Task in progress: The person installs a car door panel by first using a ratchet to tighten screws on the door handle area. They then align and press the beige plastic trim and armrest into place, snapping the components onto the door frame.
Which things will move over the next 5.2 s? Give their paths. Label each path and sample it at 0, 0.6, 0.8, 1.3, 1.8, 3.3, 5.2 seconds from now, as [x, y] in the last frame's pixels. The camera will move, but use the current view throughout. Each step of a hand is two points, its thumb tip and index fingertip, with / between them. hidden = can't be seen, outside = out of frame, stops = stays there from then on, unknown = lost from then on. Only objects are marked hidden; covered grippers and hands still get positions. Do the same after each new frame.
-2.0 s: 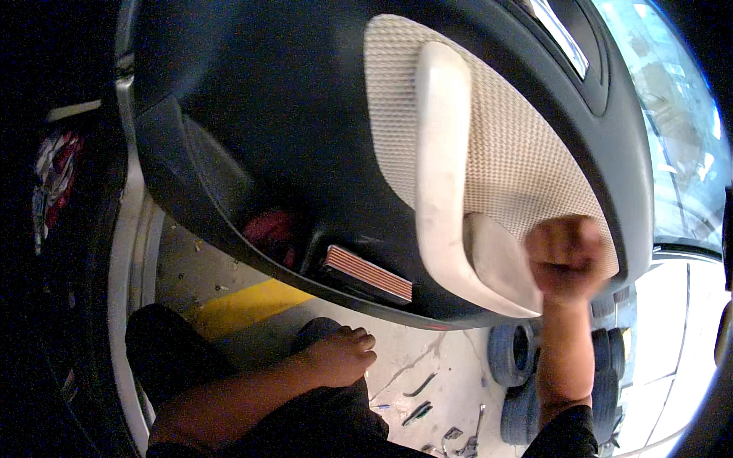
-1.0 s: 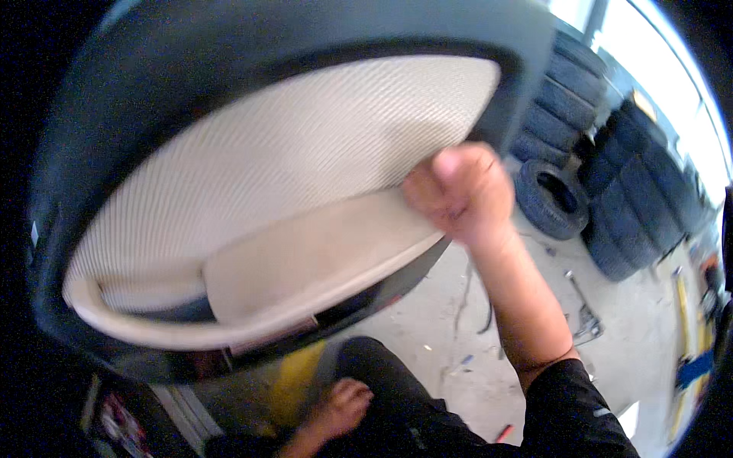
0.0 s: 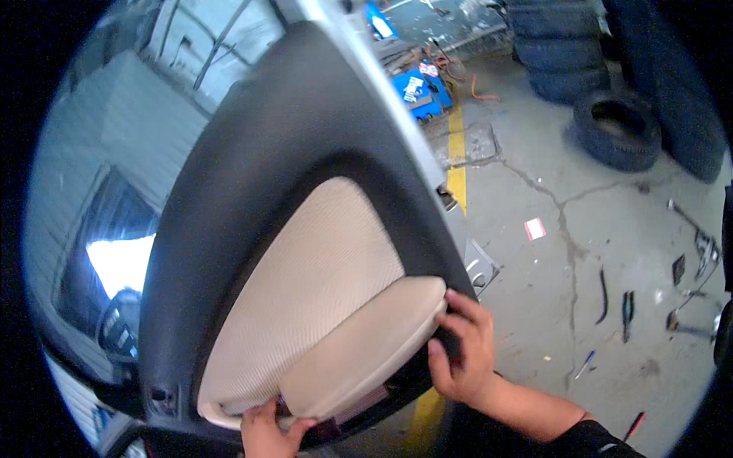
left hand: [310, 425]/[275, 397] [310, 433]/[292, 416] [317, 435]/[299, 420] [357, 425]/[319, 413] [342, 424]/[305, 388] [348, 403]/[324, 383] [359, 379]/[349, 368]
right hand: [437, 343]/[444, 317] [418, 383]/[413, 365] [418, 391]/[416, 375] [368, 426]/[337, 413] [346, 421]/[320, 405] [386, 371]/[346, 355] [306, 422]/[235, 365]

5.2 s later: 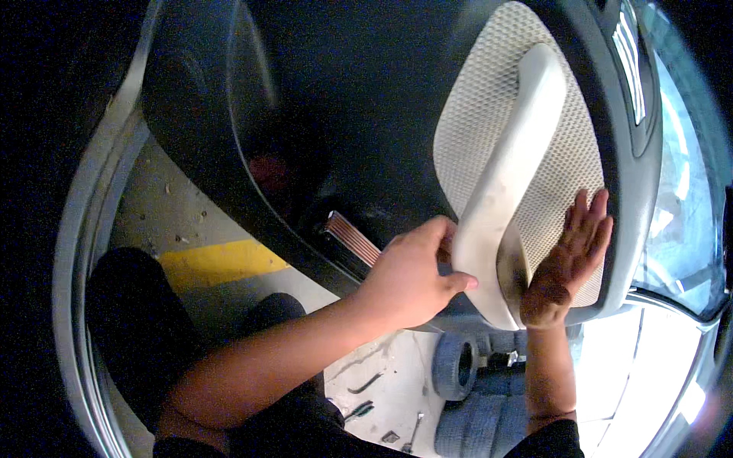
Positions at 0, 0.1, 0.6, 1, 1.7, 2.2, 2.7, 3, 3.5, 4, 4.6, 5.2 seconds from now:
left hand: [465, 274]/[452, 243] [467, 266]/[450, 212] [449, 279]/[454, 241] [449, 274]/[446, 216] [420, 260]/[436, 218] [390, 187]/[403, 156] [393, 183]/[423, 159] [387, 231]/[403, 180] [409, 229]/[423, 193] [437, 262]/[427, 208] [401, 202]/[435, 175] [438, 230]/[428, 256]
right hand: [562, 306]/[613, 213] [568, 319]/[604, 267] [495, 346]/[516, 345] [500, 322]/[509, 317] [503, 326]/[513, 328] [458, 334]/[469, 333] [445, 338]/[467, 338] [445, 335]/[462, 335] [572, 385]/[570, 364] [547, 283]/[519, 293] [541, 310]/[520, 318] [534, 309]/[522, 312]

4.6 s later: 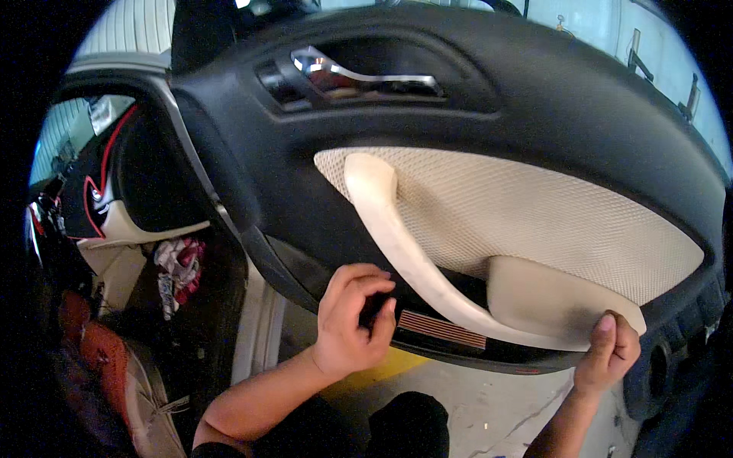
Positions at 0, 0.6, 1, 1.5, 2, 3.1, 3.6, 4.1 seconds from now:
left hand: [396, 303]/[397, 284] [479, 291]/[493, 310] [487, 284]/[537, 304] [456, 295]/[489, 298] [485, 324]/[510, 334] [240, 402]/[226, 375] [235, 396]/[226, 374] [204, 324]/[198, 319]
right hand: [606, 317]/[598, 330] [607, 315]/[605, 320] [545, 334]/[603, 346] [463, 320]/[598, 329] [480, 347]/[592, 349] [452, 315]/[475, 299] [449, 315]/[460, 292] [560, 259]/[557, 232]

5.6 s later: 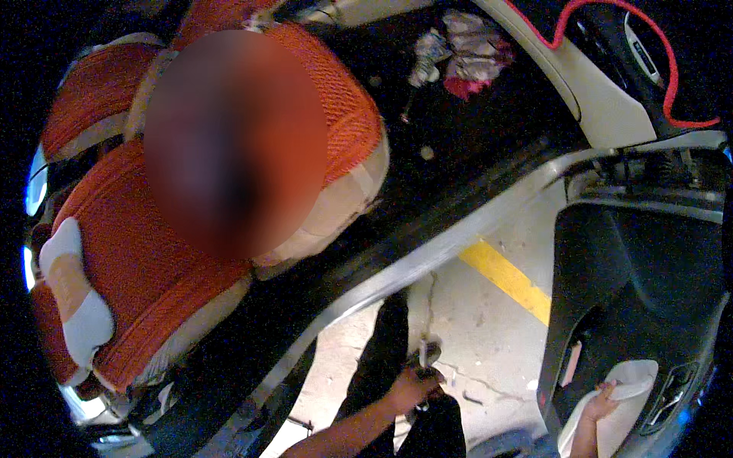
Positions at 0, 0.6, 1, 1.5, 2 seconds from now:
small screwdriver: [424, 364] [462, 426] [464, 436] [428, 433] [413, 435]
black smartphone: hidden [259, 206] [259, 206] [264, 172] [255, 170]
left hand: [441, 377]/[441, 379] [457, 439]/[467, 422] [445, 436]/[452, 417] [281, 181]/[269, 150] [262, 182]/[254, 137]
right hand: [615, 382]/[615, 382] [473, 423]/[466, 410] [457, 421]/[445, 424] [414, 428]/[411, 433] [397, 429]/[390, 438]

